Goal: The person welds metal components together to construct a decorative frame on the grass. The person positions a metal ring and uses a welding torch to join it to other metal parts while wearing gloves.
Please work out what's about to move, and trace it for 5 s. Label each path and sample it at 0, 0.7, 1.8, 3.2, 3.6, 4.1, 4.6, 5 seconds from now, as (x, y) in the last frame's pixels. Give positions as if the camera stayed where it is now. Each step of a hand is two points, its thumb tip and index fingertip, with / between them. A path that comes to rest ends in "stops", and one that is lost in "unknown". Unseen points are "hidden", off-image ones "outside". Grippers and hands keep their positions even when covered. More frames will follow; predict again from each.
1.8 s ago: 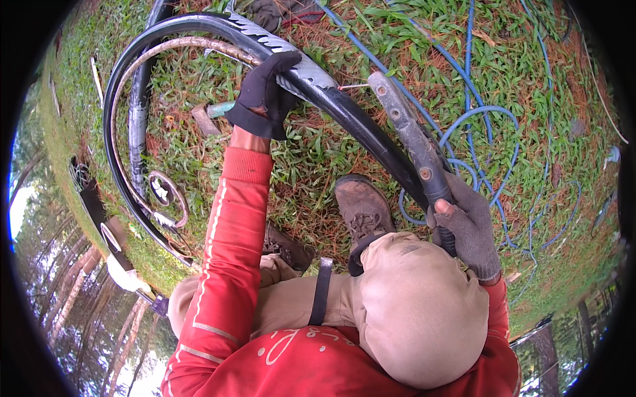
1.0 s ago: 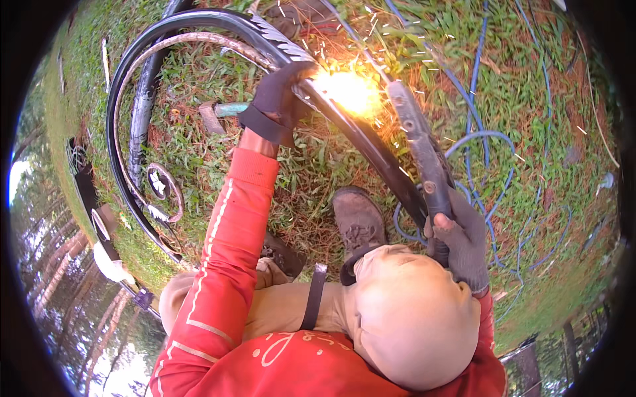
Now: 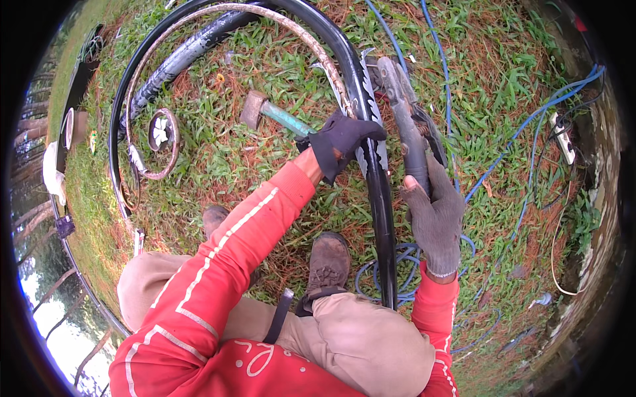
grey welding electrode holder: (410, 127) (408, 125) (412, 124) (447, 176) (451, 218) (431, 243) (391, 253) (387, 252)
left hand: (377, 136)/(377, 135) (378, 135)/(383, 135) (379, 132)/(382, 134) (358, 116)/(366, 121) (362, 118)/(363, 117) (368, 127)/(357, 117) (376, 125)/(366, 117) (377, 128)/(362, 117)
right hand: (411, 180)/(417, 160) (408, 180)/(414, 162) (410, 176)/(416, 158) (432, 223)/(446, 202) (431, 260)/(440, 239) (407, 286)/(423, 265) (396, 290)/(415, 271) (391, 294)/(409, 275)

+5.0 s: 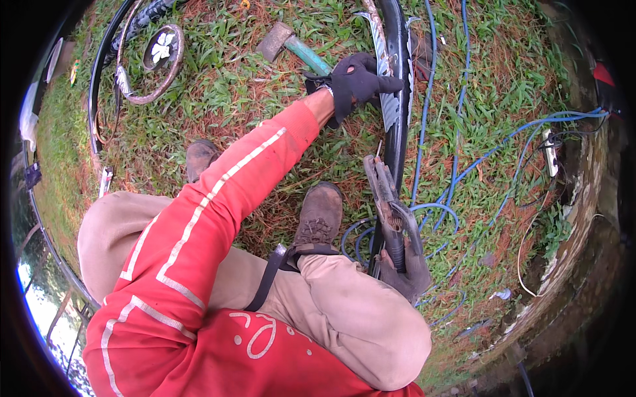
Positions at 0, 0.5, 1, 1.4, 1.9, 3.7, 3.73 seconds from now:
grey welding electrode holder: (388, 210) (381, 206) stops

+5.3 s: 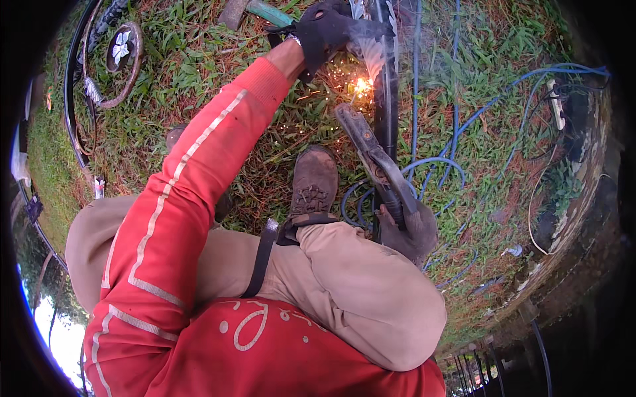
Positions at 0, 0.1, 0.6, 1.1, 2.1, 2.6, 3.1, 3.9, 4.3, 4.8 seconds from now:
grey welding electrode holder: (376, 160) (381, 159) (383, 158) (383, 158) (384, 157) (382, 158) (386, 157) (422, 153) (427, 16) (391, 4)
left hand: (359, 22)/(369, 23) (367, 24)/(370, 24) (384, 28)/(372, 28) (380, 27)/(370, 28) (385, 27)/(374, 31) (381, 27)/(366, 33) (384, 27)/(374, 27) (368, 26)/(363, 24) (388, 36)/(363, 32) (390, 34)/(357, 38)
right hand: (386, 212)/(400, 193) (387, 211)/(402, 194) (388, 209)/(404, 193) (388, 206)/(404, 188) (389, 206)/(406, 189) (388, 208)/(404, 188) (388, 206)/(406, 186) (408, 204)/(434, 183) (438, 87)/(446, 69) (406, 52)/(412, 47)

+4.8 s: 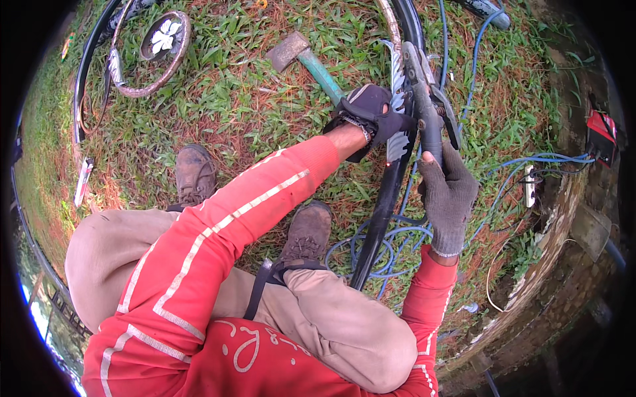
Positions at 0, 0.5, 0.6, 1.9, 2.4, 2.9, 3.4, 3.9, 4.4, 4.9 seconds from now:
grey welding electrode holder: (427, 106) (424, 105) (423, 105) (454, 124) (450, 132) (457, 144) (457, 148) (422, 128) (386, 110) (466, 134)
left hand: (413, 126)/(383, 118) (413, 126)/(380, 118) (414, 126)/(381, 119) (412, 126)/(383, 117) (410, 125)/(383, 118) (406, 118)/(393, 116) (401, 118)/(396, 115) (404, 117)/(404, 111) (389, 123)/(394, 109) (410, 114)/(403, 117)
right hand: (426, 153)/(430, 146) (423, 153)/(426, 146) (423, 153)/(427, 147) (444, 174)/(454, 162) (438, 180)/(450, 169) (443, 190)/(453, 178) (443, 194)/(453, 183) (426, 181)/(442, 157) (394, 139)/(403, 124) (458, 176)/(462, 154)

